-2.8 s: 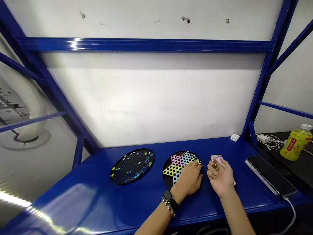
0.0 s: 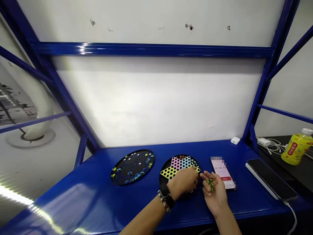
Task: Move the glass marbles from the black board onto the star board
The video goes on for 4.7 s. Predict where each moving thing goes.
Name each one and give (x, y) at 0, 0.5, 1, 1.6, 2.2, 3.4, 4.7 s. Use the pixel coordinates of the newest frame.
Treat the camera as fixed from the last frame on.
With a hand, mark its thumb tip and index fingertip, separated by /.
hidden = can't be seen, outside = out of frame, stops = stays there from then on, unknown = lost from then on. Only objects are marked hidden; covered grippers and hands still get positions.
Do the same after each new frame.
bunch of green marbles: (211, 184) (212, 185) (204, 181) (209, 180) (209, 182) hidden hidden
left hand: (194, 183)/(196, 186) (196, 177)/(195, 179) (200, 170)/(203, 169) (195, 181)/(194, 183) (193, 185)/(192, 185) (178, 171)/(180, 175) (136, 171)/(136, 170)
right hand: (210, 172)/(206, 173) (211, 172)/(207, 174) (201, 170)/(201, 174) (205, 168)/(206, 175) (204, 170)/(205, 176) unknown

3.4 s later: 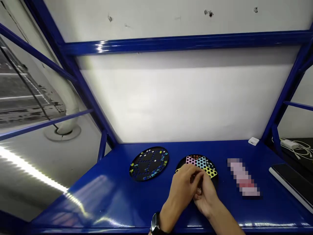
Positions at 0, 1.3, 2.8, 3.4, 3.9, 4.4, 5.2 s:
bunch of red marbles: (196, 157) (196, 157) hidden hidden hidden hidden (214, 154)
left hand: (197, 171)/(199, 175) (154, 168)/(154, 166) (199, 156)/(195, 156) (199, 156)/(197, 156) (198, 155)/(195, 156) (212, 151)/(211, 150) (200, 155)/(196, 156)

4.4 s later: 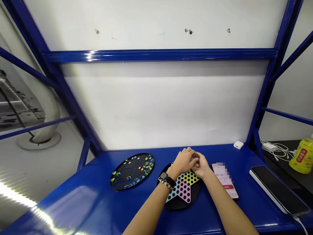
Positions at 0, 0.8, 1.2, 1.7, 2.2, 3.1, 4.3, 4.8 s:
bunch of red marbles: hidden (199, 159) (198, 158) hidden hidden (145, 169) stops
left hand: (196, 156)/(196, 156) (186, 161)/(183, 162) (188, 160)/(184, 160) (196, 157)/(197, 156) (178, 172)/(180, 166) (190, 168)/(190, 166) (199, 167)/(195, 171) (192, 154)/(188, 166)

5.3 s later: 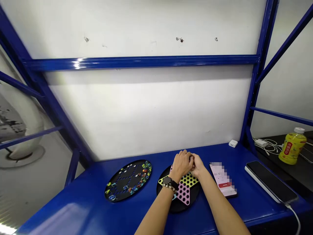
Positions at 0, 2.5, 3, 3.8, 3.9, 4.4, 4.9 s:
right hand: (190, 152)/(190, 157) (139, 169)/(140, 166) (188, 159)/(188, 163) (189, 158)/(191, 165) (187, 160)/(189, 167) stops

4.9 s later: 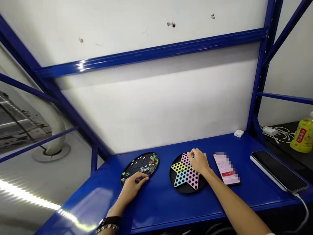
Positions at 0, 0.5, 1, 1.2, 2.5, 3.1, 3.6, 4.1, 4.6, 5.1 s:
left hand: (149, 177)/(148, 178) (149, 175)/(147, 178) (144, 174)/(141, 180) (144, 175)/(140, 183) (123, 186)/(120, 197) (190, 180)/(186, 186) (177, 172)/(177, 173) (154, 169)/(153, 171) (187, 188)/(190, 186) (127, 175)/(127, 173)
right hand: (189, 152)/(191, 158) (189, 152)/(192, 159) (192, 159)/(194, 165) (193, 183)/(197, 194) (197, 179)/(202, 189) (204, 176)/(209, 187) (195, 167)/(200, 176) (192, 157)/(196, 163) stops

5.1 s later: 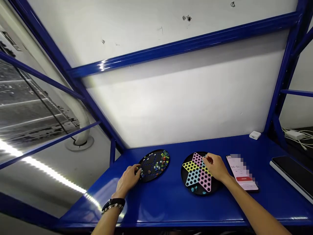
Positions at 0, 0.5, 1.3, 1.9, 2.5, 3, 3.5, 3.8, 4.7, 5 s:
left hand: (141, 168)/(141, 166) (162, 166)/(162, 168) (167, 153)/(167, 149) (168, 152)/(167, 153) (195, 183)/(197, 180) (171, 172)/(173, 167) (156, 168)/(158, 162) (156, 169)/(159, 165) (159, 163)/(161, 163) (163, 163)/(165, 158)
right hand: (204, 158)/(209, 165) (205, 158)/(210, 164) (205, 157)/(210, 164) (208, 153)/(212, 161) (210, 153)/(213, 162) (210, 160)/(214, 168) (212, 174)/(214, 182) (212, 174)/(214, 181) (202, 175)/(204, 184) (208, 175)/(211, 184)

